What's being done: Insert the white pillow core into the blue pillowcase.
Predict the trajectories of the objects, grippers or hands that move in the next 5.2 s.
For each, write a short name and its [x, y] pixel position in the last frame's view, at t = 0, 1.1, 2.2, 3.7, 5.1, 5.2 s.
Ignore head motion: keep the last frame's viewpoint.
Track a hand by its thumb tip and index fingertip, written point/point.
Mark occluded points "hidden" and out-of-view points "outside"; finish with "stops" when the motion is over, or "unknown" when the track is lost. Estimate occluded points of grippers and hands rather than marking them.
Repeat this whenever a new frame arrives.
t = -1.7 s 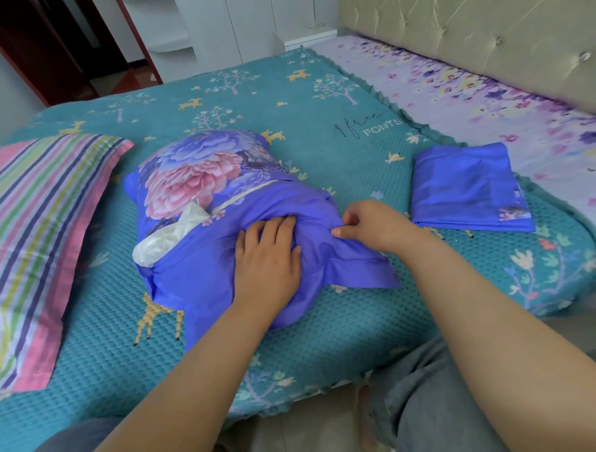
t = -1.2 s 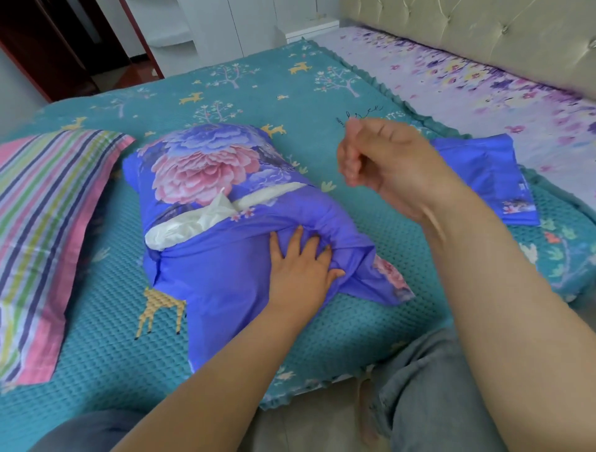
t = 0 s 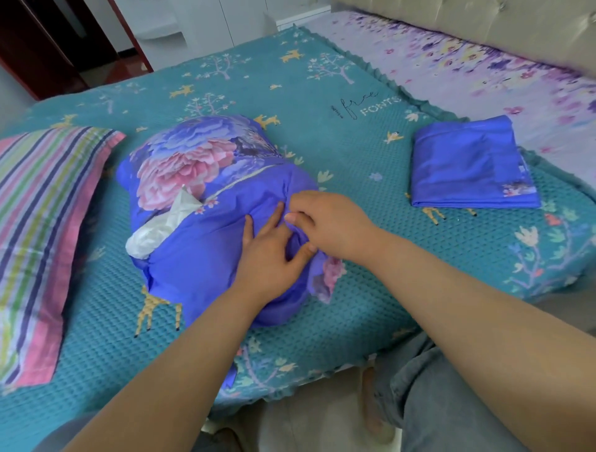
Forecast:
blue floral pillowcase with pillow inside: [223, 207] [230, 219] [202, 241] [189, 241] [175, 260] [172, 259]
white pillow core: [168, 224] [196, 220] [156, 246] hidden [171, 231] [172, 236]
left hand: [314, 242]/[301, 221] [307, 261]/[299, 240] [178, 275]/[150, 269] [99, 225]/[99, 247] [101, 298]/[102, 302] [127, 290]/[129, 291]
right hand: [288, 212]/[296, 216] [316, 216]/[316, 211] [156, 245]/[180, 243] [184, 311]/[195, 294] [129, 307]/[160, 318] [127, 294]/[135, 326]

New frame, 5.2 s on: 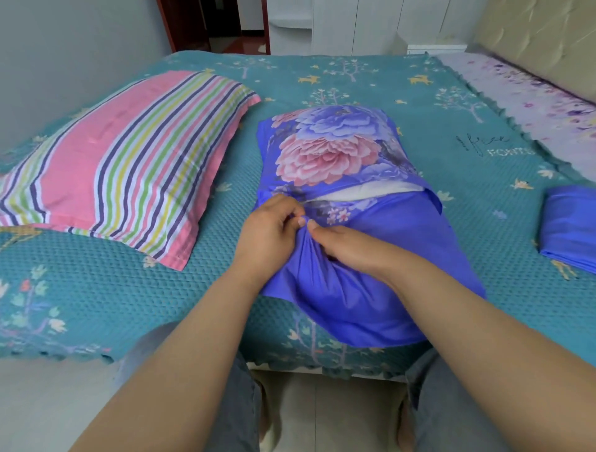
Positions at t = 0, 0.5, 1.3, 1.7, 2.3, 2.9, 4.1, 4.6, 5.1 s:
blue floral pillowcase with pillow inside: [349, 210] [351, 210] [345, 212] [352, 212] [350, 205] [348, 204] [343, 216] [341, 220] [346, 220]
white pillow core: [359, 191] [356, 194] [342, 199] [361, 193] [387, 180] [383, 188] [376, 189] [340, 202] [350, 197]
left hand: [301, 221]/[300, 222] [287, 235]/[285, 244] [289, 242]/[288, 209] [301, 209]/[280, 216] [289, 192]/[269, 196] [275, 254]/[276, 264] [271, 225]/[272, 234] [264, 273]/[260, 278] [268, 222]/[271, 234]
right hand: [303, 223]/[297, 252] [319, 236]/[331, 243] [295, 239]/[298, 243] [288, 281]/[287, 266] [295, 255]/[302, 212] [296, 227]/[300, 221] [271, 252]/[280, 262] [264, 319]/[280, 318] [268, 311]/[267, 304]

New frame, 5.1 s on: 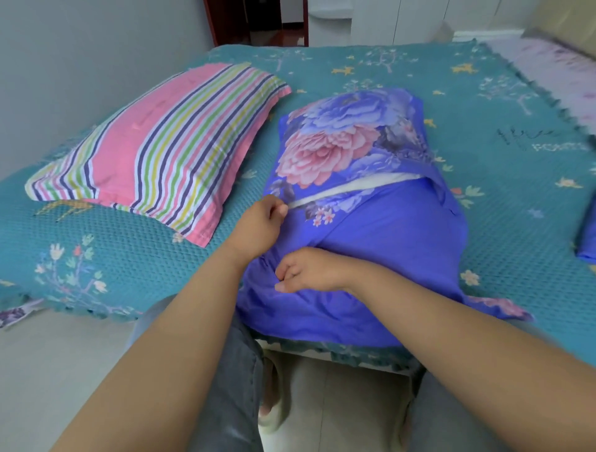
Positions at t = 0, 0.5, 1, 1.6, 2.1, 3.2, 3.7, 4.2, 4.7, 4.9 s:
blue floral pillowcase with pillow inside: [359, 207] [360, 205] [357, 203] [359, 186] [365, 190] [365, 191] [360, 193] [363, 195] [359, 201] [351, 202]
white pillow core: [363, 184] [402, 176] [352, 187] hidden hidden hidden hidden hidden hidden hidden
left hand: [283, 205]/[284, 216] [307, 217]/[307, 225] [326, 213]/[316, 191] [304, 180]/[297, 167] [326, 172]/[330, 168] [336, 166]/[345, 157] [295, 161]/[300, 151] [286, 177]/[281, 177] [273, 194]/[276, 189] [272, 209]/[281, 205]
right hand: [276, 289]/[277, 282] [336, 196]/[338, 190] [355, 222]/[369, 194] [385, 150]/[395, 139] [419, 153]/[418, 149] [372, 182]/[406, 172] [334, 192]/[347, 170] [302, 190]/[311, 170] [335, 199]/[345, 183] [406, 176]/[419, 172]

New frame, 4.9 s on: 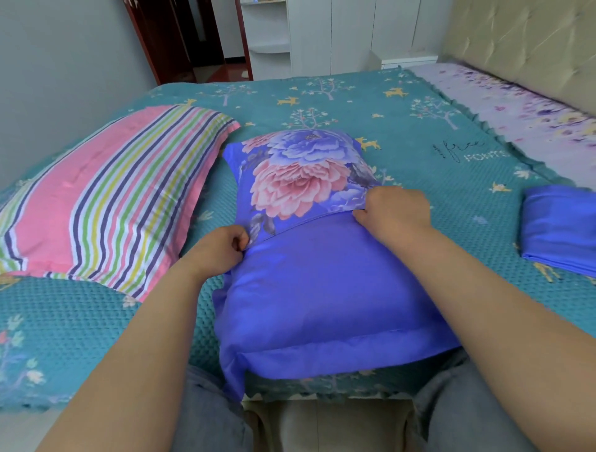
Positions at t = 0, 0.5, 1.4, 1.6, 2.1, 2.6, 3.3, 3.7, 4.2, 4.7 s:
blue floral pillowcase with pillow inside: [312, 238] [322, 237] [329, 242] [325, 238] [329, 242] [324, 240] [312, 178] [290, 177] [293, 195] [296, 193]
left hand: [232, 255]/[241, 251] [301, 234]/[296, 209] [441, 266]/[437, 234] [424, 256]/[408, 222] [400, 263]/[382, 228] [310, 289]/[291, 256] [311, 115]/[313, 87] [263, 249]/[287, 236] [264, 202]/[242, 184] [235, 221]/[204, 237]
right hand: [360, 206]/[372, 200] [383, 221]/[370, 199] [444, 255]/[451, 274] [434, 262]/[446, 294] [442, 268]/[456, 262] [361, 279]/[368, 240] [323, 215]/[366, 199] [351, 214]/[343, 221] [317, 196]/[331, 178] [347, 184]/[342, 189]

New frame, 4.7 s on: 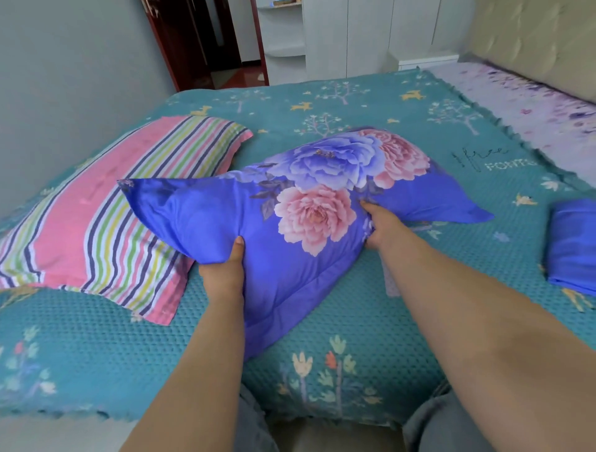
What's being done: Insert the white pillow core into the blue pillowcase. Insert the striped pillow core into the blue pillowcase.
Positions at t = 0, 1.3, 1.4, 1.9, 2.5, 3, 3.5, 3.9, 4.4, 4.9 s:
blue floral pillowcase with pillow inside: [303, 210] [383, 130] stops
empty blue floral pillowcase: [573, 244] [573, 244] [573, 244] [573, 244] outside [395, 274] [348, 284] [343, 279] [348, 286] [350, 288]
left hand: [240, 239]/[211, 254] [229, 197]/[221, 168] [206, 205]/[196, 171] [189, 216]/[178, 196] [370, 262]/[372, 256] [379, 265]/[375, 266] [341, 270]/[326, 223] [318, 238]/[315, 242] [331, 228]/[333, 239] [336, 248]/[335, 259]
right hand: [356, 199]/[351, 205] [303, 171]/[320, 156] [289, 171]/[306, 158] [315, 210]/[325, 197] [559, 277]/[584, 271] [376, 243]/[366, 254] [342, 261]/[359, 271] [347, 230]/[362, 227] [340, 242]/[342, 241] [325, 262]/[324, 265]

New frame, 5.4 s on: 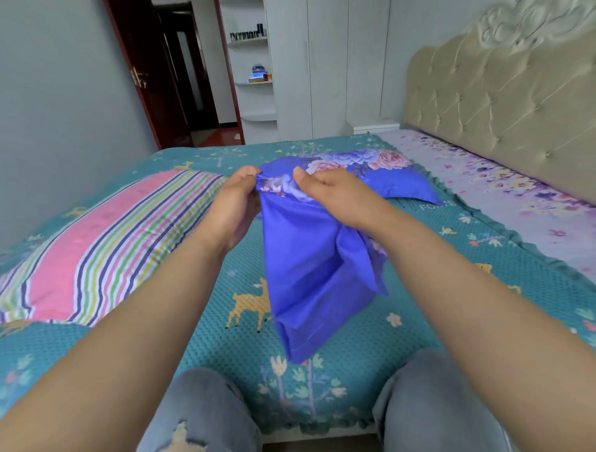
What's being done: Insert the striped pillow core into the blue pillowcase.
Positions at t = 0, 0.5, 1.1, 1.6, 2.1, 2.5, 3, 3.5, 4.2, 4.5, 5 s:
empty blue floral pillowcase: [317, 261] [317, 254] [293, 160] [294, 236] [302, 285] [303, 280] [304, 281] [332, 282] [284, 281] [236, 218] [259, 249]
left hand: [262, 181]/[266, 184] [229, 198]/[250, 192] [195, 62]/[203, 46] [239, 292]/[237, 281] [268, 282]/[258, 270] [249, 262]/[253, 259] [258, 266]/[267, 270] [331, 275]/[328, 258] [210, 208]/[230, 214] [127, 142]/[138, 125] [201, 228]/[206, 224]
right hand: [290, 174]/[324, 191] [346, 92]/[342, 108] [374, 30]/[359, 4] [373, 247]/[370, 247] [351, 261]/[361, 258] [369, 258]/[378, 266] [374, 253]/[375, 243] [370, 226]/[370, 236] [325, 231]/[319, 234] [285, 203]/[305, 180] [316, 209]/[320, 205]

